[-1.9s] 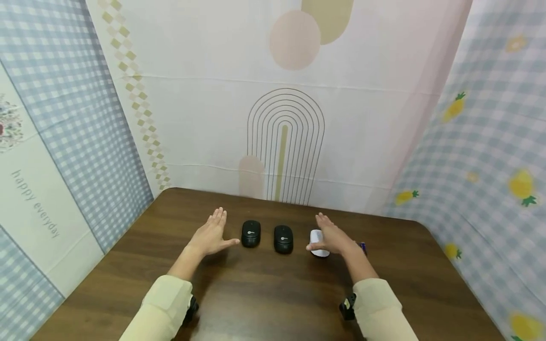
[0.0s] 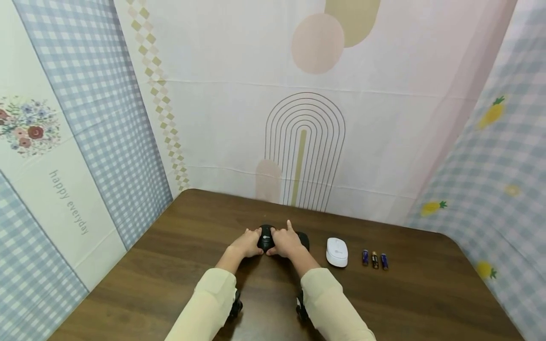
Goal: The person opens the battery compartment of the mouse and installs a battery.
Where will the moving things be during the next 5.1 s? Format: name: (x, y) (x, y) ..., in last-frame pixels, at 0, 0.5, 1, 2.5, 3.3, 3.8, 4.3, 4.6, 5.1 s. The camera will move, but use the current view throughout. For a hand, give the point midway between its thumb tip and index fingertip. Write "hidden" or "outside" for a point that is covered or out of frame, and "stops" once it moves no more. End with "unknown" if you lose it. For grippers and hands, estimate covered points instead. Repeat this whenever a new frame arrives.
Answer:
black wireless mouse: (266, 238) (268, 232) (284, 231) (323, 245) (317, 248) (318, 250) (316, 253) (315, 254) (313, 260)
left hand: (265, 240) (268, 233) (282, 232) (316, 243) (316, 245) (318, 245) (314, 241) (314, 243) (313, 252)
right hand: (271, 241) (273, 233) (289, 232) (327, 247) (327, 241) (328, 239) (323, 246) (322, 248) (318, 253)

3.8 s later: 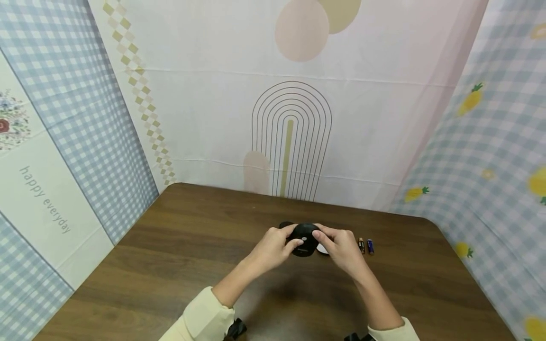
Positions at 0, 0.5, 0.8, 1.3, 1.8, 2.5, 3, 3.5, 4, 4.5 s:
black wireless mouse: (305, 240) (303, 242) (303, 244) (301, 249) (300, 251) (300, 251) (300, 251) (297, 250) (298, 251) (292, 251)
black battery compartment cover: (307, 231) (307, 230) (305, 231) (304, 233) (303, 235) (304, 232) (304, 228) (305, 222) (306, 219) (309, 214)
left hand: (305, 234) (301, 231) (301, 233) (300, 241) (299, 240) (299, 241) (299, 242) (297, 241) (298, 241) (292, 243)
right hand: (316, 228) (311, 235) (309, 237) (306, 242) (305, 244) (306, 244) (307, 243) (307, 234) (309, 229) (309, 225)

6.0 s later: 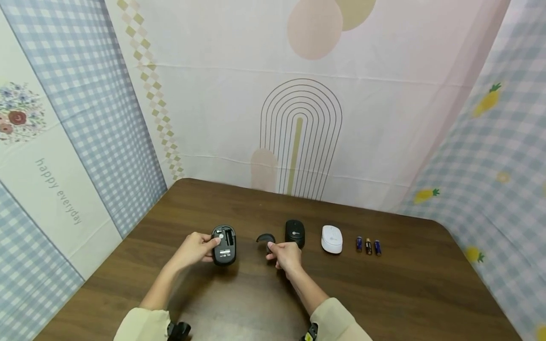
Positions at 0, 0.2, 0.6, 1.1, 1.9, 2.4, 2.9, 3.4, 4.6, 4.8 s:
black wireless mouse: (224, 245) (223, 245) (224, 244) (226, 244) (230, 245) (234, 246) (245, 248) (254, 249) (260, 252) (260, 251)
left hand: (223, 240) (221, 241) (223, 241) (225, 241) (228, 241) (234, 242) (245, 244) (254, 245) (260, 248) (260, 247)
right hand: (270, 246) (269, 249) (270, 252) (269, 256) (269, 257) (274, 258) (314, 244) (354, 231) (359, 244) (360, 244)

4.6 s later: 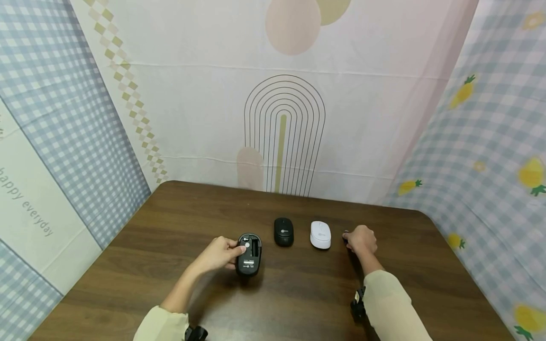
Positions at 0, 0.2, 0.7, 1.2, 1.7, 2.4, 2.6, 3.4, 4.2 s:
black wireless mouse: (248, 254) (248, 252) (248, 253) (253, 253) (259, 249) (264, 244) (266, 245) stops
blue AA battery: (346, 235) (346, 235) (348, 233) (347, 232) (317, 229) (284, 230) (276, 233) stops
left hand: (248, 250) (247, 248) (248, 247) (253, 248) (259, 244) (263, 240) (265, 240) stops
right hand: (348, 239) (348, 239) (350, 239) (348, 237) (318, 230) (285, 232) (278, 235) stops

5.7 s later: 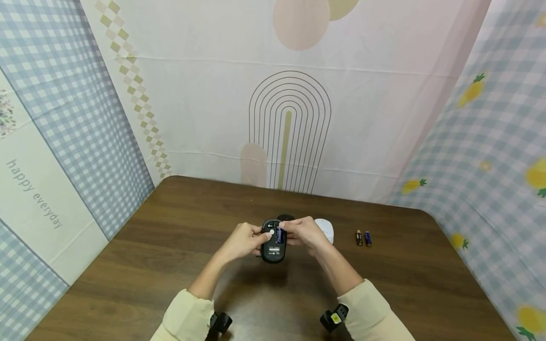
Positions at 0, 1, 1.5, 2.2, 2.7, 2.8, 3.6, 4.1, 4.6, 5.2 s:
black wireless mouse: (274, 241) (274, 242) (273, 242) (257, 238) (238, 238) (235, 238) (229, 243) stops
blue AA battery: (280, 234) (280, 235) (279, 235) (263, 232) (244, 232) (242, 231) (235, 236) stops
left hand: (272, 236) (273, 238) (273, 237) (256, 233) (238, 233) (235, 234) (228, 238) (225, 241) (242, 219) (279, 221)
right hand: (281, 226) (282, 227) (281, 226) (288, 223) (294, 228) (296, 228) (310, 224) (315, 223) (312, 219) (298, 219)

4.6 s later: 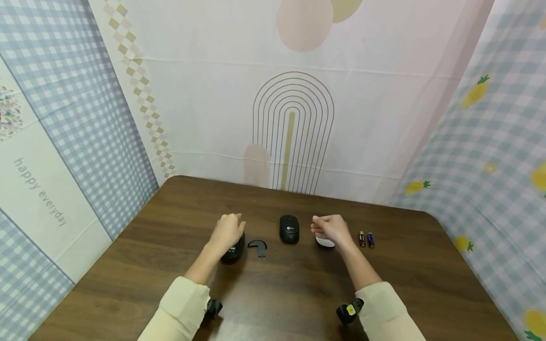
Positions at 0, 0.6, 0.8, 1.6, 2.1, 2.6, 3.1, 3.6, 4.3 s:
left hand: (246, 220) (282, 222) (285, 226) (284, 226) (285, 223) (289, 224) (291, 222) (292, 225) (289, 218)
right hand: (315, 220) (301, 220) (299, 224) (299, 224) (300, 223) (301, 222) (304, 220) (306, 226) (300, 233)

